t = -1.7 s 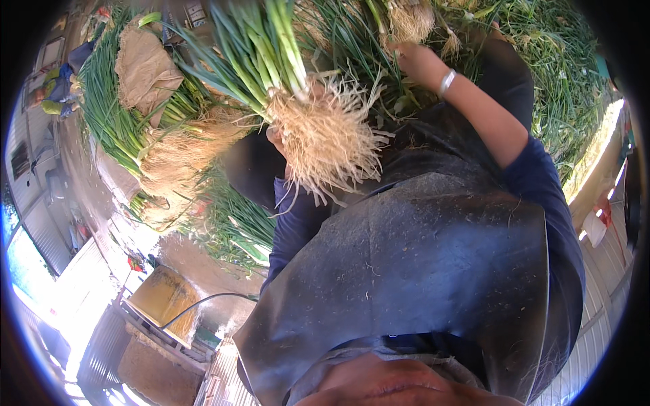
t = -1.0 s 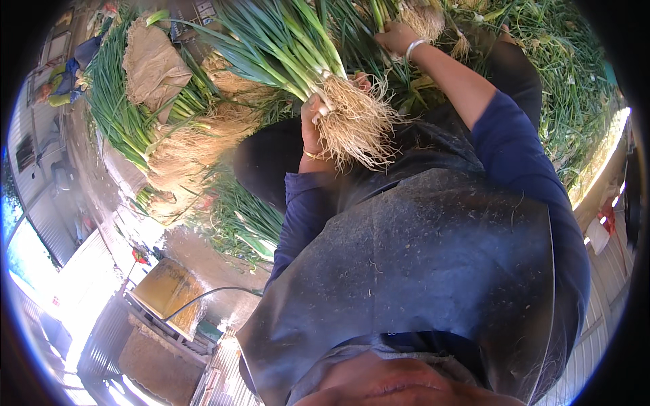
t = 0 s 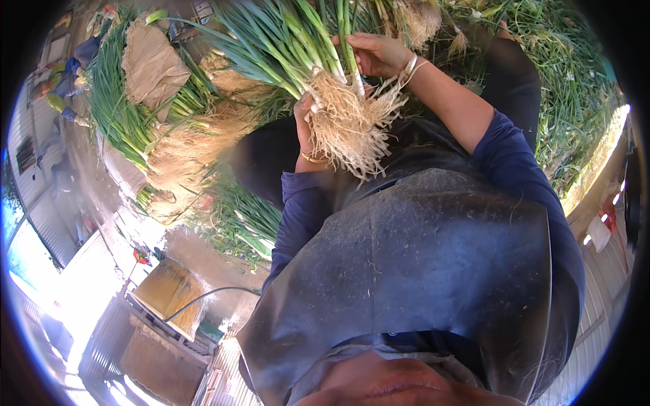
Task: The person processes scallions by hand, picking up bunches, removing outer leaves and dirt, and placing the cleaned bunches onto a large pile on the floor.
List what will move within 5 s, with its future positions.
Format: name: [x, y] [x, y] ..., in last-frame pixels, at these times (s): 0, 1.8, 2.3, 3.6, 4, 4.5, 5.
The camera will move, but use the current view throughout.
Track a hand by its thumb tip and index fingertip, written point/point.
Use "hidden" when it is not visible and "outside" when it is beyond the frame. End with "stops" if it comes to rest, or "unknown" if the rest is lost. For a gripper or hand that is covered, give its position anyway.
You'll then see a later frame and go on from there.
thick scallion bunch with long roots: [320, 71] [277, 88] [245, 293] [305, 211] hidden hidden hidden
dark blue printed sack: [189, 36] [189, 36] [189, 36] [189, 36] [189, 36] outside outside
left hand: [305, 93]/[335, 72] [249, 101]/[308, 59] [252, 316]/[249, 301] [323, 234]/[303, 242] [226, 79]/[226, 74] [233, 11]/[226, 26] [256, 38]/[245, 46]
right hand: [343, 35]/[335, 44] [391, 127]/[389, 123] [426, 67]/[426, 61] [429, 80]/[422, 68] [406, 94]/[402, 88] [423, 79]/[420, 75] [401, 22]/[372, 26]

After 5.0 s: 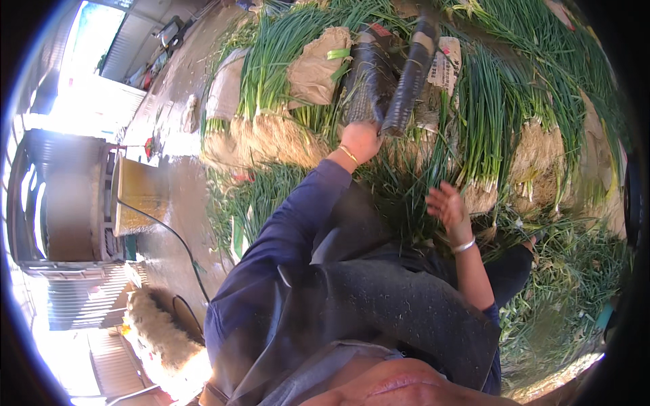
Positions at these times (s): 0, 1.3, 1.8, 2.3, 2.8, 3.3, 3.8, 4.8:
dark blue printed sack: [386, 79] [547, 101] hidden [520, 78] [299, 70] [323, 70] [324, 74] [344, 78]
left hand: [384, 135]/[375, 132] outside unknown

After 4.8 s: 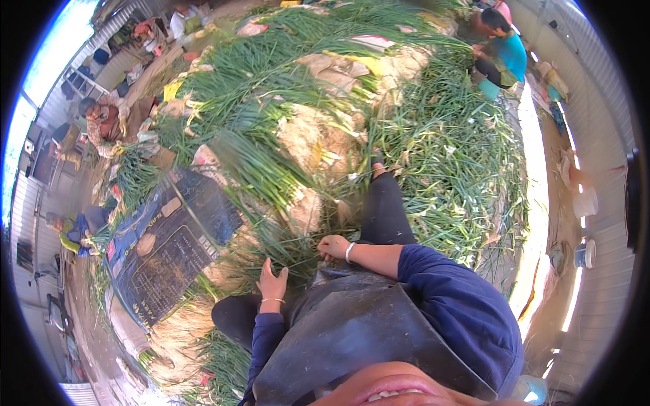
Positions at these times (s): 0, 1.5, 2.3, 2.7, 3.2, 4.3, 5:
slim scallion bunch: [274, 183] [274, 183] [274, 183] [276, 185] [267, 201] [271, 222] [281, 220]
left hand: [282, 269]/[264, 259] [299, 285]/[297, 283] [319, 290]/[318, 289] [293, 250]/[290, 246] [268, 241]/[277, 239] [295, 257]/[298, 256] [306, 263]/[309, 260]
right hand: [317, 247]/[318, 251] [312, 279]/[320, 273] [323, 208]/[329, 205] [299, 211]/[307, 191] [281, 234]/[289, 233] [290, 231]/[297, 234] [291, 228]/[298, 229]

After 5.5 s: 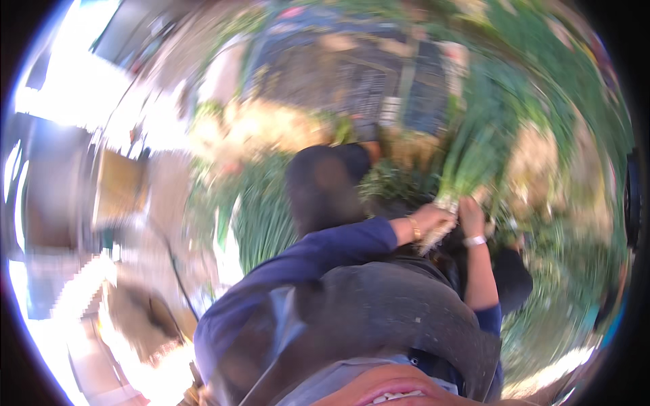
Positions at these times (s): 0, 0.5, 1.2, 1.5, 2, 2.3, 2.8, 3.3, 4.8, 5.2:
slim scallion bunch: [465, 167] [476, 169] [470, 184] [469, 182] [471, 188] [472, 182] [469, 179] [470, 181] [481, 183] [463, 184]
left hand: [451, 217]/[450, 219] [450, 195]/[451, 201] [444, 217]/[444, 211] [441, 214]/[441, 210] [445, 221]/[447, 214] [444, 217]/[445, 209] [435, 201]/[437, 206] [442, 209]/[443, 210] [449, 221]/[451, 216] [440, 221]/[443, 213]
right hand: [462, 201]/[459, 202] [478, 238]/[480, 234] [473, 204]/[475, 200] [470, 192]/[470, 194] [476, 206]/[479, 206] [470, 203]/[465, 214] [462, 209]/[456, 216] [465, 187]/[463, 190] [555, 233]/[548, 228] [452, 226]/[453, 232]

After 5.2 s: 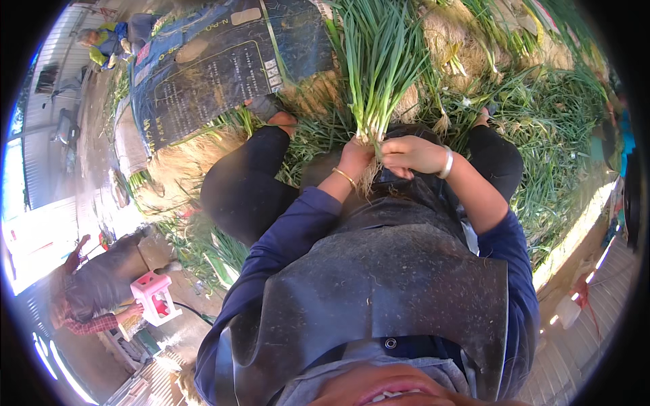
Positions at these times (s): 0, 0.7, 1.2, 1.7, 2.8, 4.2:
slim scallion bunch: [374, 99] [379, 93] [386, 88] [385, 95] [386, 103] [385, 93]
left hand: [378, 147]/[377, 137] [387, 144]/[385, 138] [391, 143]/[384, 126] [391, 144]/[392, 135] [390, 144]/[390, 148] [380, 132]/[396, 132]
right hand: [388, 150]/[394, 155] [410, 154]/[406, 157] [383, 100]/[380, 108] [426, 111]/[425, 109] [387, 136]/[394, 140] [387, 97]/[367, 87]

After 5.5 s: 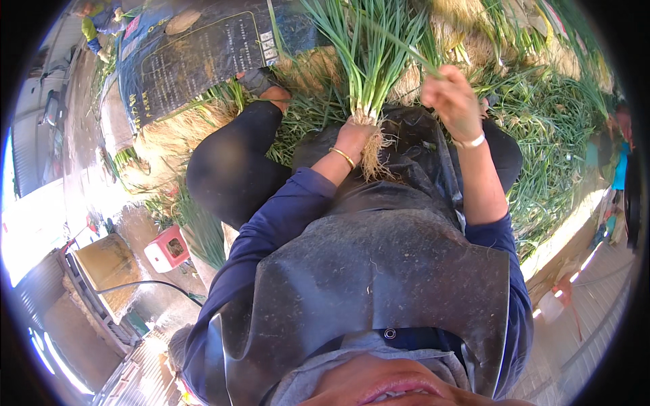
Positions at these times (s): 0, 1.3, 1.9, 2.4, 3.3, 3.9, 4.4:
slim scallion bunch: [370, 81] [379, 81] [371, 85] [375, 85] [379, 77] [400, 82] [376, 67]
left hand: [377, 128]/[376, 120] [380, 125]/[375, 116] [367, 117]/[369, 115] [365, 111]/[371, 115] [370, 111]/[378, 113] [391, 137]/[394, 131] [382, 114]/[384, 97]
right hand: [439, 83]/[434, 82] [383, 77]/[392, 80] [365, 114]/[372, 112] [471, 87]/[460, 86] [397, 154]/[407, 161] [405, 145]/[409, 154] [457, 147]/[458, 156]

